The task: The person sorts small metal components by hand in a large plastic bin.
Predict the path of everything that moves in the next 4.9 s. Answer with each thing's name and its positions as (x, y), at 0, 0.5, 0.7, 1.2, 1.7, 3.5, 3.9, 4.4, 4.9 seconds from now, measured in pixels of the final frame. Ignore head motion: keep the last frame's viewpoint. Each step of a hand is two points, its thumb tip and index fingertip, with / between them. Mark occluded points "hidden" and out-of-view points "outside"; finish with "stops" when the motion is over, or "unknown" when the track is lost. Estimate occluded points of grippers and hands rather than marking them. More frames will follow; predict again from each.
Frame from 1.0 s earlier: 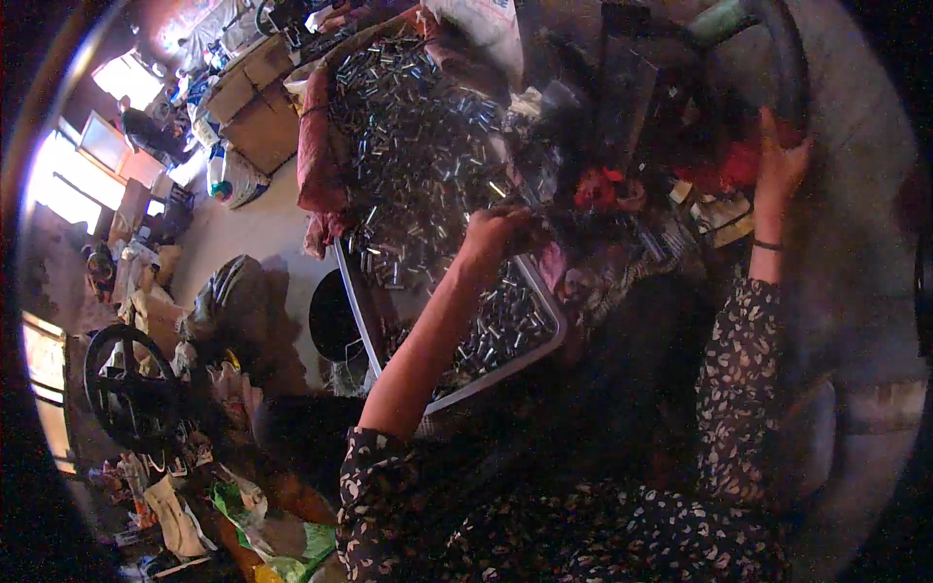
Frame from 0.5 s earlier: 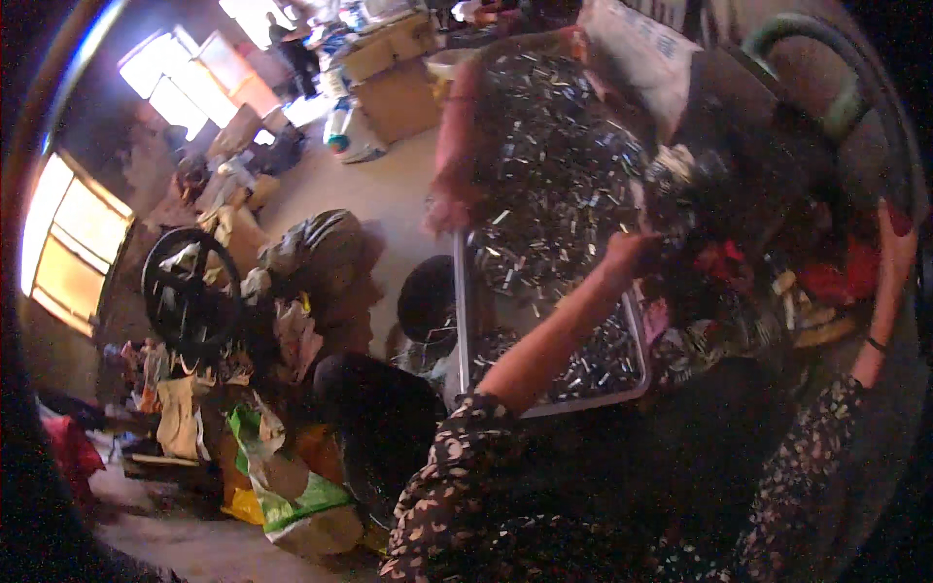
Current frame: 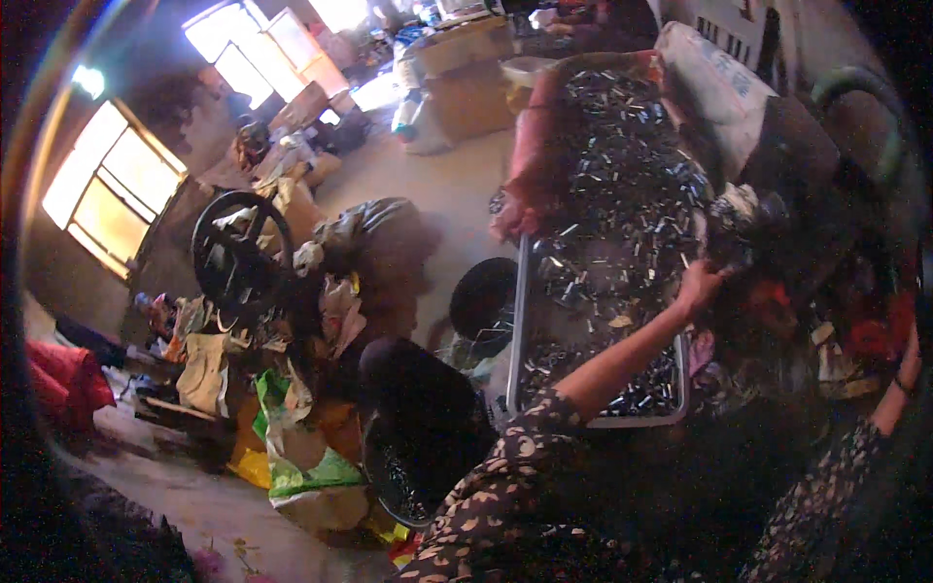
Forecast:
small metal tube: (729, 271) (705, 265) (631, 274) hidden hidden hidden hidden hidden hidden
small metal tube: hidden hidden hidden (576, 275) (606, 299) (611, 319) (613, 318) (628, 317) (721, 302)
left hand: (729, 271)/(719, 271) (708, 261)/(706, 271) (620, 284)/(623, 272) (532, 282)/(537, 277) (562, 301)/(563, 300) (597, 331)/(601, 323) (597, 334)/(601, 322) (615, 333)/(617, 320) (664, 326)/(667, 327)

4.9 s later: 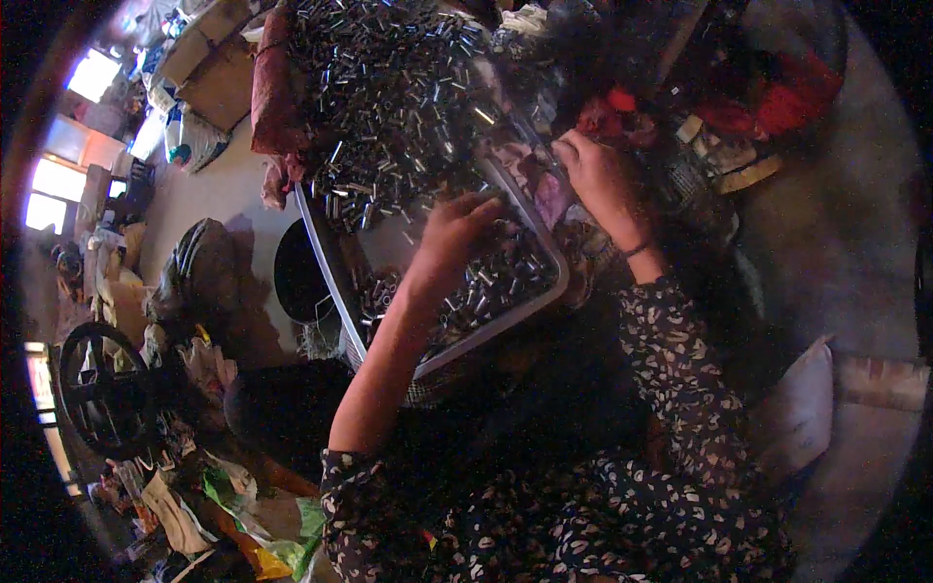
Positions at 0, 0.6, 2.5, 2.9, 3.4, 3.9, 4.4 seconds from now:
press handwheel with red cloth wrap: (765, 41) (765, 41) (745, 32) (735, 34) stops
small metal tube: (554, 141) (580, 142) (526, 107) (336, 202) hidden hidden hidden
small metal tube: hidden hidden hidden hidden (374, 199) (429, 227) (449, 216)
left hand: (493, 201)/(500, 199) (527, 193)/(529, 198) (524, 104)/(523, 108) (341, 199)/(350, 192) (333, 243)/(337, 229) (428, 248)/(429, 243) (449, 232)/(444, 228)
right hand: (556, 142)/(565, 145) (600, 153)/(599, 145) (783, 72)/(820, 58) (439, 202)/(427, 191) (387, 228)/(387, 224) (443, 233)/(435, 217) (460, 221)/(456, 211)

